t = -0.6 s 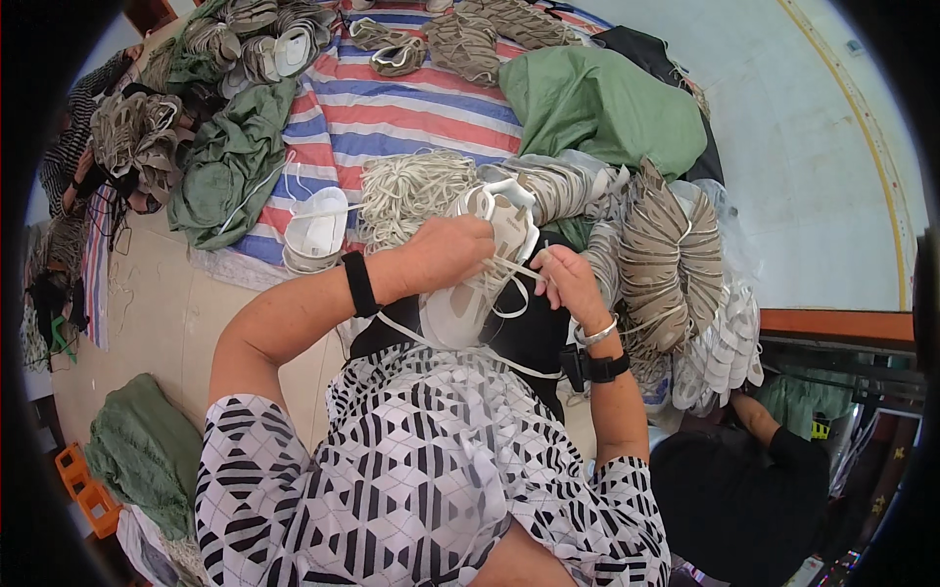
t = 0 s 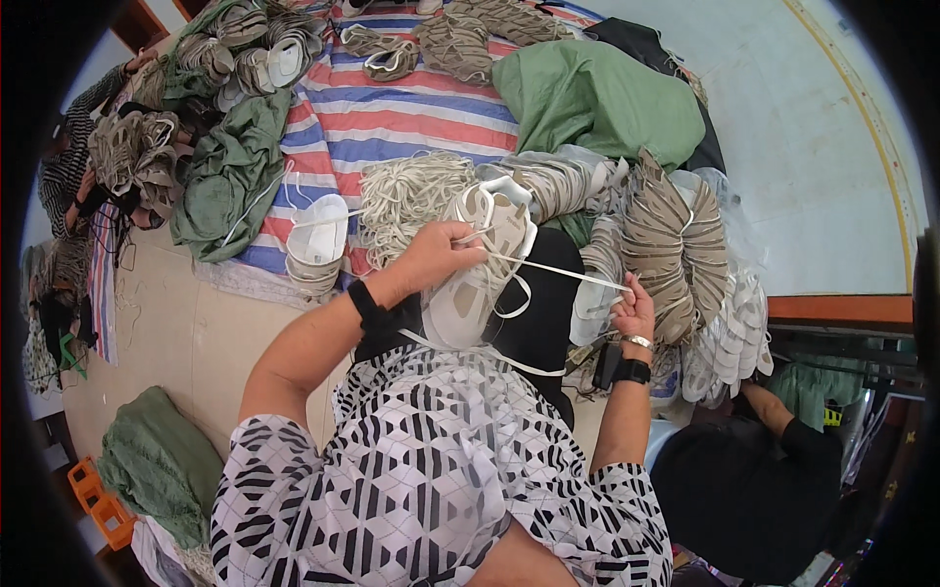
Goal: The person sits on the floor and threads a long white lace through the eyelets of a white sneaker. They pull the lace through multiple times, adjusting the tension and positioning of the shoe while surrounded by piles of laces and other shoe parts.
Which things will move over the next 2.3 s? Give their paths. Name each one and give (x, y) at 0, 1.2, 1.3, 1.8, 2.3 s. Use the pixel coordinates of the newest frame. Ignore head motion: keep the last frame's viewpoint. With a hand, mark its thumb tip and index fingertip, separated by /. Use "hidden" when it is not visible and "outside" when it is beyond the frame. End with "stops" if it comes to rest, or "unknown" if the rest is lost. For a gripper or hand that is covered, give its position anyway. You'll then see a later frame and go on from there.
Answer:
long white shoelace: (521, 263) (468, 236) (465, 243) (495, 267) (486, 267)
left hand: (481, 258)/(475, 257) (333, 126)/(338, 119) (324, 145)/(329, 141) (455, 243)/(451, 238) (445, 232)/(448, 227)
right hand: (632, 278)/(626, 277) (538, 263)/(533, 260) (543, 295)/(538, 298) (587, 275)/(580, 276) (519, 273)/(521, 276)

